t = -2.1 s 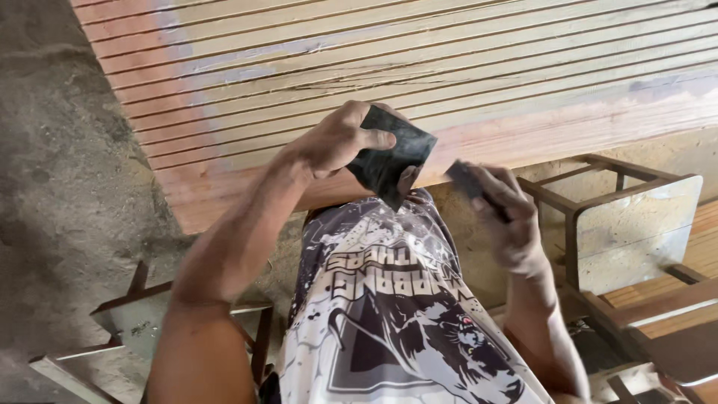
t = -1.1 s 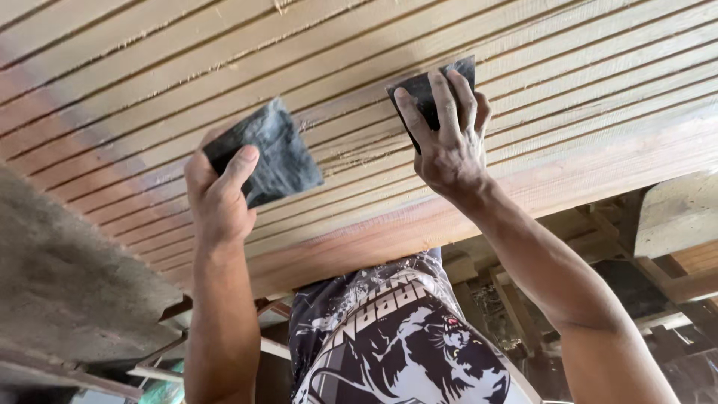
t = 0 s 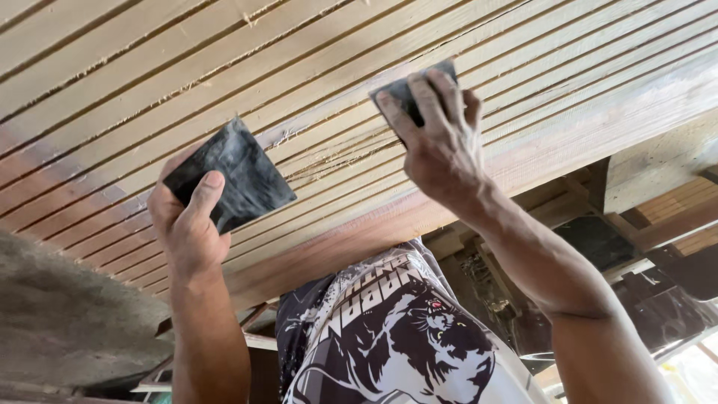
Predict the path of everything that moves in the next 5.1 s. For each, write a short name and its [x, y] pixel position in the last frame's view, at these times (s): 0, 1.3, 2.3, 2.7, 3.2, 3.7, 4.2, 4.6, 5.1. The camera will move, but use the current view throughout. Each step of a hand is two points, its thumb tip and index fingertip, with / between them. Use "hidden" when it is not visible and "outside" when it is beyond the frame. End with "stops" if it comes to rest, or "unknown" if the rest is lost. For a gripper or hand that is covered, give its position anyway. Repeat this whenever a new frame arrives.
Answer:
dark square metal scraper: [230, 176] [249, 180] [256, 182] [264, 184] [255, 185] [277, 181] [281, 179] [276, 185] [265, 181]
dark square metal scraper: [416, 102] [437, 55] [457, 36] [469, 50] [426, 72] [423, 61] [392, 85] [420, 61] [425, 63]
left hand: [215, 174]/[210, 147] [233, 177]/[233, 159] [244, 179]/[242, 158] [254, 181]/[252, 162] [245, 184]/[244, 164] [265, 180]/[262, 161] [269, 177]/[267, 158] [264, 182]/[261, 162] [252, 180]/[249, 162]
right hand: [411, 117]/[386, 93] [430, 79]/[399, 51] [453, 59]/[422, 33] [448, 66]/[434, 26] [418, 92]/[392, 62] [421, 89]/[397, 54] [393, 99]/[367, 64] [415, 85]/[388, 52] [426, 87]/[397, 57]

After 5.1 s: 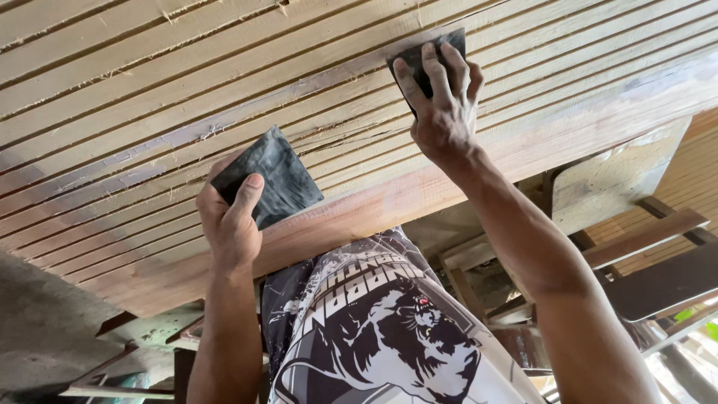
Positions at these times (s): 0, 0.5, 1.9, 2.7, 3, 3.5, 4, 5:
dark square metal scraper: [268, 180] [275, 174] [249, 176] [268, 185] [291, 193] [310, 241] [306, 212] [246, 186]
dark square metal scraper: [429, 70] [411, 87] [423, 42] [308, 162] [333, 187] [434, 230] [390, 241] [396, 83]
left hand: [255, 178]/[253, 160] [265, 172]/[262, 152] [237, 174]/[234, 157] [262, 187]/[248, 167] [282, 196]/[268, 171] [298, 246]/[296, 193] [288, 210]/[278, 176] [230, 187]/[222, 168]
right hand: [428, 93]/[402, 62] [409, 95]/[384, 65] [456, 27]/[413, 45] [342, 199]/[286, 140] [363, 212]/[308, 164] [437, 235]/[392, 228] [404, 228]/[365, 238] [391, 105]/[363, 72]

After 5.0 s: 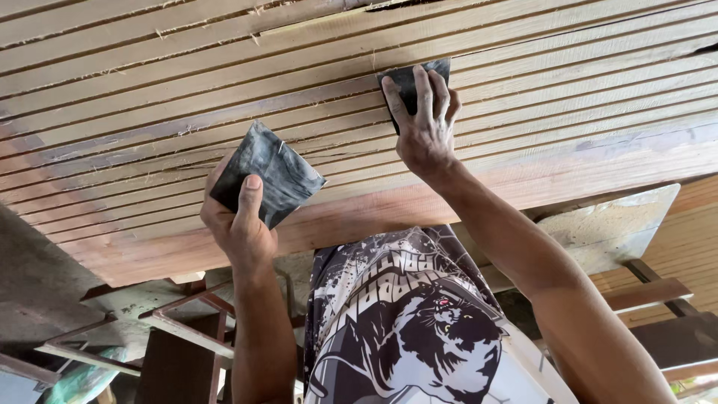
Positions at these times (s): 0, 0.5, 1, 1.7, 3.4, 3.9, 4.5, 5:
dark square metal scraper: [267, 177] [268, 175] [267, 174] [275, 169] [251, 167] [272, 161] stops
dark square metal scraper: [414, 95] [426, 91] [424, 89] [418, 91] [436, 66] [432, 70] [434, 68] [443, 74]
left hand: [252, 176]/[246, 157] [253, 175]/[246, 155] [254, 175]/[246, 155] [263, 170]/[254, 150] [240, 172]/[230, 154] [260, 166]/[251, 145] stops
right hand: [407, 115]/[385, 82] [414, 111]/[401, 68] [415, 106]/[395, 73] [407, 114]/[396, 66] [449, 75]/[412, 45] [430, 92]/[409, 58] [431, 93]/[418, 47] [437, 93]/[417, 59]

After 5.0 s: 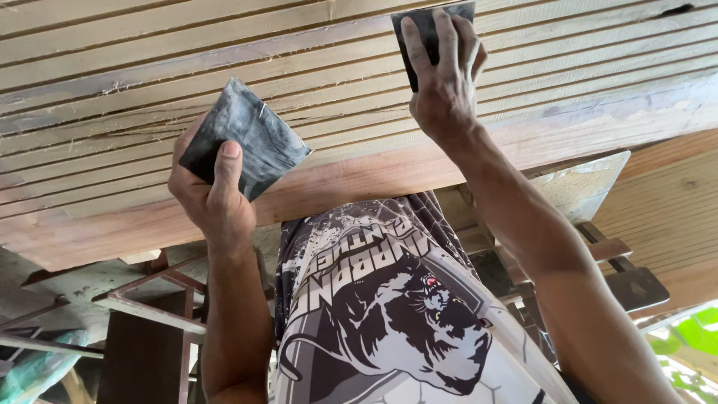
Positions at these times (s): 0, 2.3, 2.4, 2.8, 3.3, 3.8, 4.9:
dark square metal scraper: [243, 139] [240, 138] [237, 138] [249, 132] [244, 124] [252, 132] [361, 156]
dark square metal scraper: [434, 44] hidden [442, 29] [423, 29] [431, 27] [391, 52] [423, 160]
left hand: [232, 143]/[220, 119] [228, 142]/[221, 126] [225, 138]/[220, 123] [235, 139]/[227, 117] [231, 132]/[224, 114] [236, 136]/[226, 114] [358, 156]/[364, 127]

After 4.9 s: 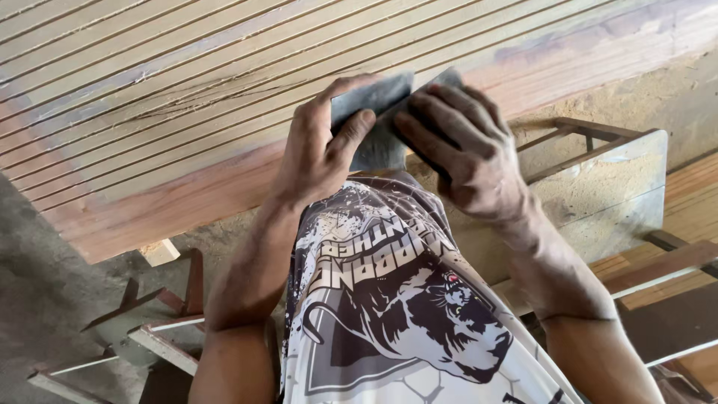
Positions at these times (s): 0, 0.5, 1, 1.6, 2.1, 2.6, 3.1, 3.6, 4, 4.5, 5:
dark square metal scraper: [372, 119] [335, 96] [375, 141] [315, 42] [296, 111] [290, 91] [287, 91] [290, 94] [289, 89] [303, 86] [398, 81]
dark square metal scraper: [432, 118] [482, 176] [452, 160] [458, 117] [445, 35] [443, 30] [456, 26] [464, 33] [453, 27] [458, 16] [485, 92]
left hand: [368, 116]/[375, 93] [316, 84]/[320, 53] [357, 137]/[380, 104] [304, 43]/[290, 8] [283, 106]/[274, 82] [277, 91]/[264, 68] [272, 95]/[260, 70] [275, 96]/[261, 72] [277, 88]/[266, 66] [291, 87]/[279, 66] [389, 87]/[384, 57]
right hand: [427, 138]/[407, 123] [484, 181]/[486, 152] [450, 143]/[437, 126] [454, 113]/[443, 82] [441, 62]/[423, 24] [445, 54]/[425, 21] [453, 51]/[442, 10] [458, 55]/[445, 17] [460, 48]/[438, 7] [462, 41]/outside [500, 108]/[488, 45]

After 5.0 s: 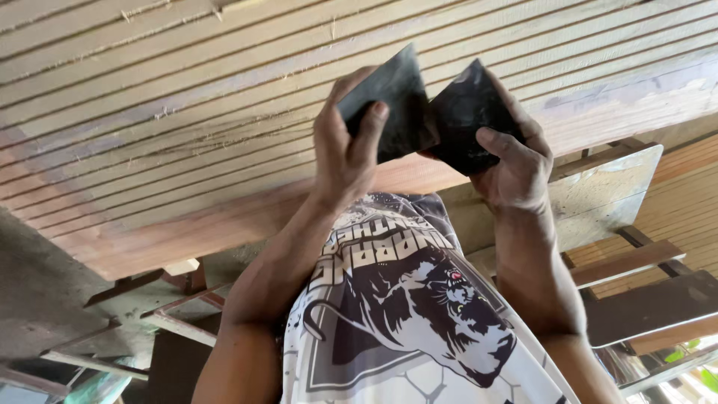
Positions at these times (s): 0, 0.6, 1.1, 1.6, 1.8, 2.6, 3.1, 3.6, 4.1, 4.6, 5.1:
dark square metal scraper: [387, 108] [390, 121] [346, 72] [297, 112] [297, 116] [313, 113] [356, 115] [412, 114] [438, 185] [412, 164] [392, 138]
dark square metal scraper: [471, 119] [492, 137] [444, 138] [447, 54] [440, 64] [447, 58] [451, 98] [446, 170] [513, 139] [527, 154] [478, 160]
left hand: [378, 114]/[373, 84] [383, 116]/[386, 87] [334, 68]/[327, 25] [284, 114]/[272, 88] [285, 114]/[273, 90] [301, 114]/[291, 90] [348, 114]/[341, 87] [403, 110]/[405, 76] [435, 170]/[451, 145] [406, 155]/[421, 130] [389, 124]/[393, 103]
right hand: [486, 135]/[473, 74] [500, 151]/[474, 128] [456, 157]/[428, 148] [439, 81]/[418, 53] [435, 88]/[414, 58] [436, 81]/[423, 41] [464, 127]/[444, 61] [461, 176]/[442, 139] [562, 101]/[506, 51] [515, 142]/[535, 72] [447, 153]/[490, 123]

